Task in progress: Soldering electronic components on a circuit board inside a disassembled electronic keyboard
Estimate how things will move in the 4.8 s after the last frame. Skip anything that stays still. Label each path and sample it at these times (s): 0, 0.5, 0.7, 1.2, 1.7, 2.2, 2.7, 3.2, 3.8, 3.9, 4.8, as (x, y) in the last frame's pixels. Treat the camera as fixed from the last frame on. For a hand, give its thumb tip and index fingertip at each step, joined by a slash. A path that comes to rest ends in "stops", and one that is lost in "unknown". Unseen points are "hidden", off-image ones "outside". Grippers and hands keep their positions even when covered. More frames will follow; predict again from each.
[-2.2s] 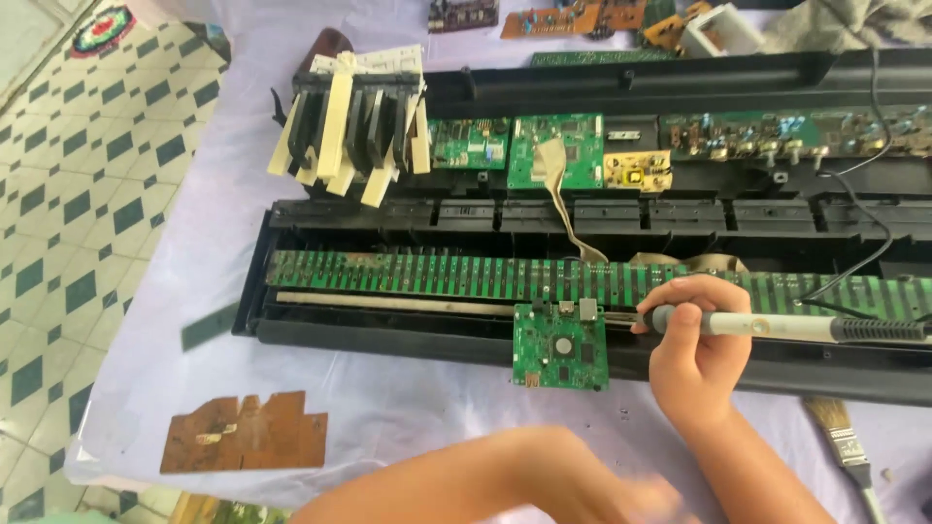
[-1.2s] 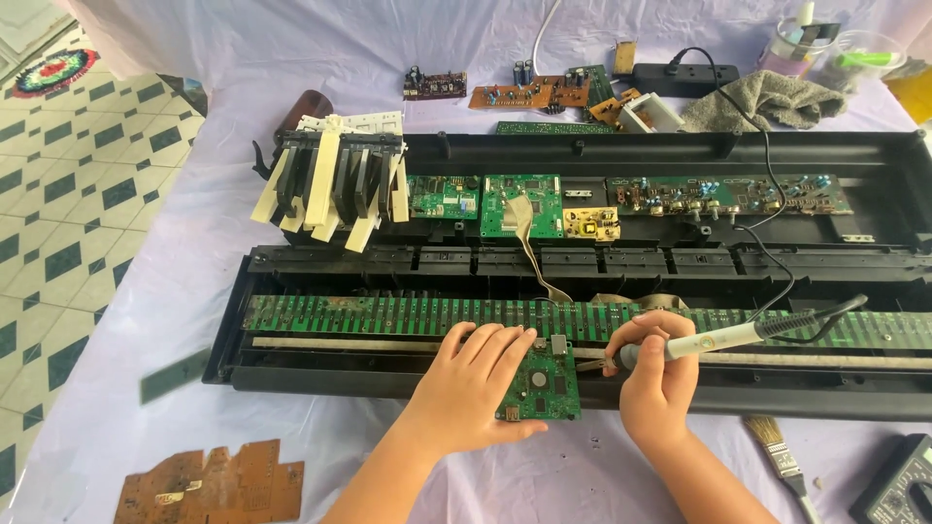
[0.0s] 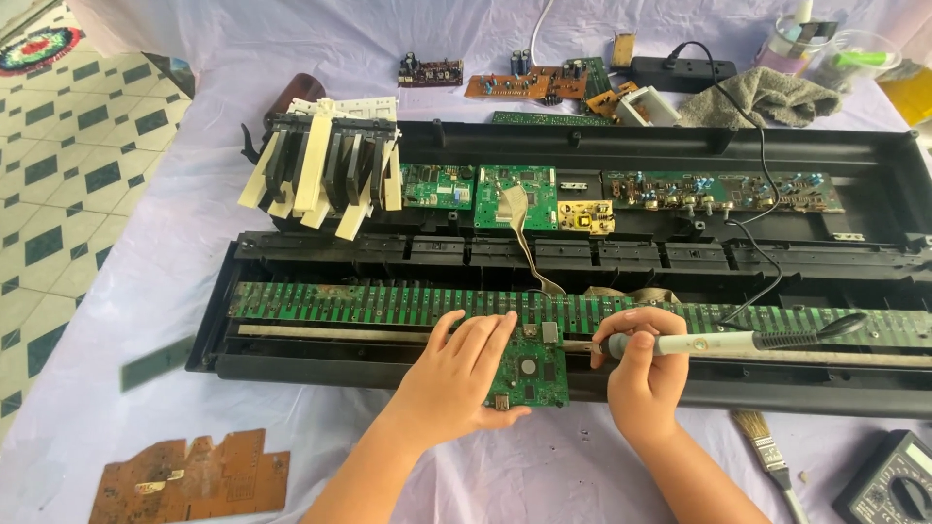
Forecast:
soldering iron with white and grey handle: (677, 344) (674, 343) (677, 335) (669, 323) (658, 339) (673, 341) (678, 332) (670, 337) (664, 337) stops
left hand: (532, 408)/(512, 313) (531, 401)/(512, 309) (531, 399)/(513, 310) (532, 396)/(517, 310) (533, 395)/(520, 312) (531, 395)/(528, 322) (532, 394)/(526, 319) (531, 393)/(524, 316) (532, 392)/(522, 316) (532, 393)/(522, 316) (531, 394)/(528, 327)

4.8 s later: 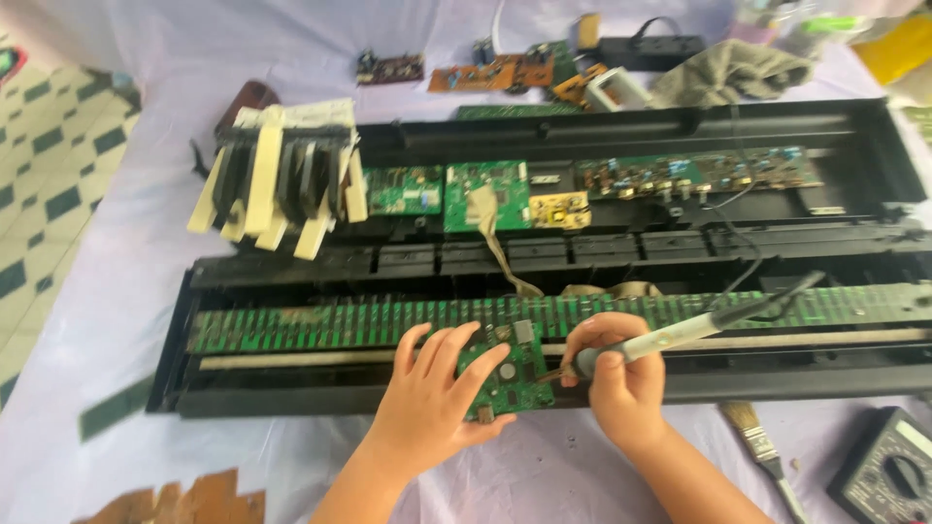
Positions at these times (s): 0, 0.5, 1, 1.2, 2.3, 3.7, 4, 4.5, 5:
soldering iron with white and grey handle: (644, 345) (651, 340) (654, 339) (654, 339) (653, 331) (658, 336) (656, 335) (658, 325) (663, 316)
small green circuit board with metal ports and round silver part: (505, 370) (529, 354) (537, 353) (536, 354) (530, 351) stops
left hand: (511, 412)/(502, 344) (527, 401)/(533, 328) (536, 400)/(541, 318) (535, 399)/(538, 317) (533, 403)/(529, 317) stops
right hand: (603, 352)/(593, 327) (613, 339)/(601, 320) (616, 339)/(602, 320) (616, 339)/(602, 319) (623, 329)/(604, 314) (624, 334)/(609, 314) (623, 333)/(608, 313) (628, 320)/(615, 303) (635, 313)/(619, 302)

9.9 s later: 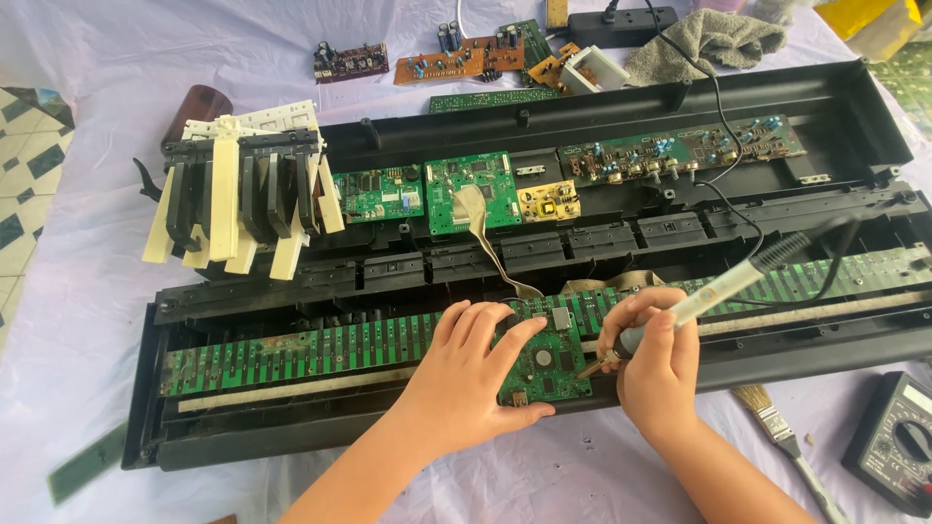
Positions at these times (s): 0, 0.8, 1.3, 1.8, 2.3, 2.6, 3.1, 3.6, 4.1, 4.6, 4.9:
right hand: (661, 307)/(639, 305) (661, 305)/(636, 305) (657, 314)/(631, 315) (645, 324)/(617, 316) (652, 322)/(625, 312) (651, 319)/(623, 309) (658, 309)/(629, 304) stops

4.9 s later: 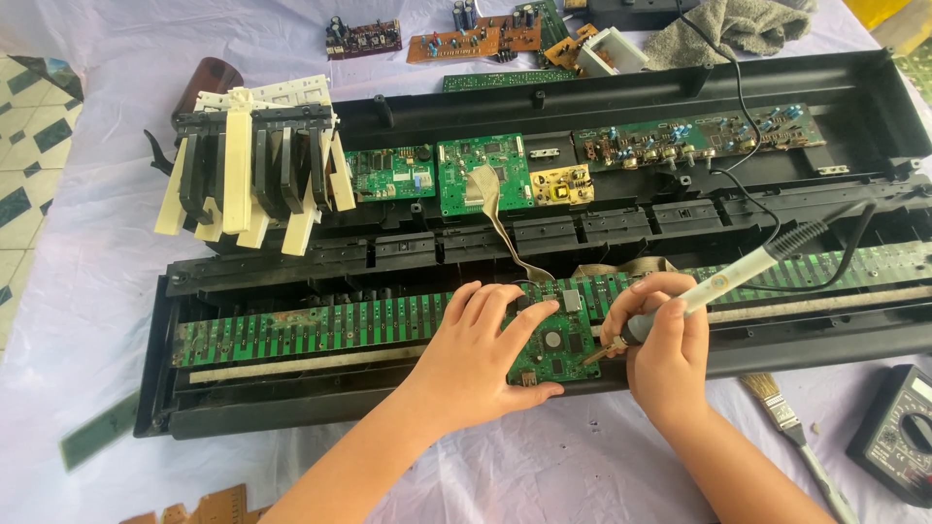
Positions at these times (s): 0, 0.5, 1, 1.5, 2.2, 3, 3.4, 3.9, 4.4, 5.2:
soldering iron with white and grey handle: (698, 297) (699, 303) (707, 304) (709, 301) (706, 302) (714, 309) (715, 306) (709, 303) stops
right hand: (672, 296)/(643, 288) (670, 302)/(641, 293) (669, 299)/(647, 296) (671, 295)/(646, 293) (677, 300)/(651, 295) (679, 305)/(653, 300) (678, 303)/(654, 299) (696, 305)/(650, 294) (698, 305)/(652, 294) (677, 308)/(651, 300)

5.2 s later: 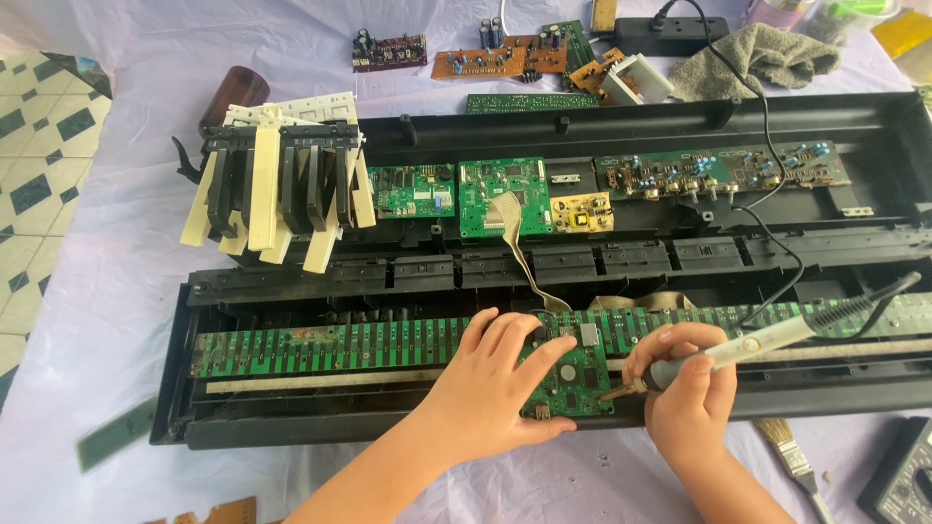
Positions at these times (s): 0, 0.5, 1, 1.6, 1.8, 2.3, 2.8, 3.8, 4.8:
soldering iron with white and grey handle: (727, 352) (746, 366) (750, 358) (737, 344) (731, 344) (728, 347) (724, 335) (709, 335) (709, 338)
right hand: (697, 352)/(669, 340) (720, 367)/(680, 351) (726, 365)/(690, 344) (704, 338)/(675, 332) (699, 338)/(673, 332) (696, 341)/(671, 334) (690, 335)/(667, 329) (677, 338)/(650, 330) (678, 339)/(652, 331)

